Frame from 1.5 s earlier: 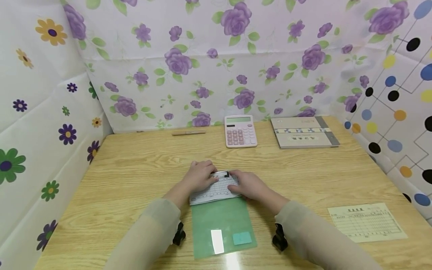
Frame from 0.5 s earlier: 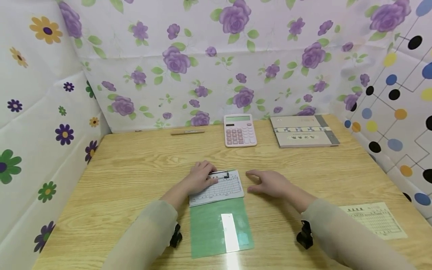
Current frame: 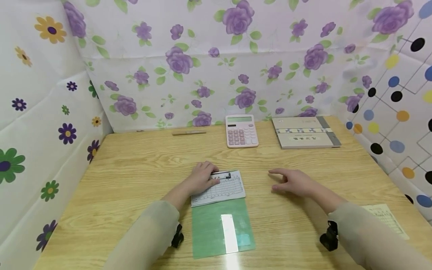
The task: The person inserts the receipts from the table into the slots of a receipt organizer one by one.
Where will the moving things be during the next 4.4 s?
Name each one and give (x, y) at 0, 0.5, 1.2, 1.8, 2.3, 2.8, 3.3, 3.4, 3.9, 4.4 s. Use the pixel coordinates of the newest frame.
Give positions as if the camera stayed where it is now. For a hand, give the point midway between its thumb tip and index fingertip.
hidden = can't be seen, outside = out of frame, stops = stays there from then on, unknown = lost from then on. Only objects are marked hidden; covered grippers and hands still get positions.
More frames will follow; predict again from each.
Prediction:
pale yellow paper receipt: (379, 221) (379, 221) (379, 221) (362, 226) (346, 211) (339, 196) (339, 194) (340, 194) (338, 194) (336, 193)
right hand: (266, 178) (289, 178) (320, 186) (355, 202) (346, 192) (341, 185) (348, 191) stops

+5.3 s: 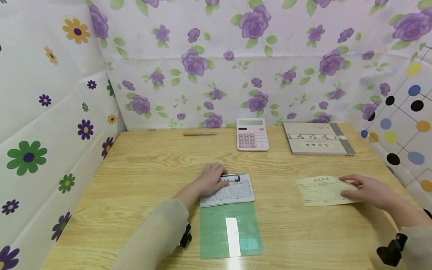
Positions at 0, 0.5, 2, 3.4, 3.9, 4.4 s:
pale yellow paper receipt: (329, 191) (314, 187) (279, 172) (240, 199) (235, 200) (232, 200)
right hand: (333, 184) (318, 180) (286, 159) (247, 187) (244, 187) (241, 188)

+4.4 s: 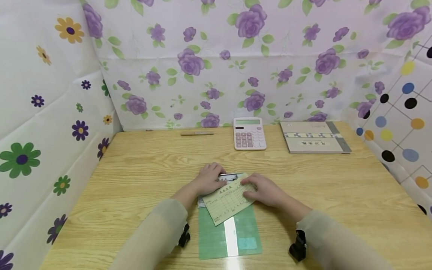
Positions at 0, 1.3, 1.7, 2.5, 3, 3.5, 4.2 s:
pale yellow paper receipt: (229, 200) (228, 199) (225, 195) stops

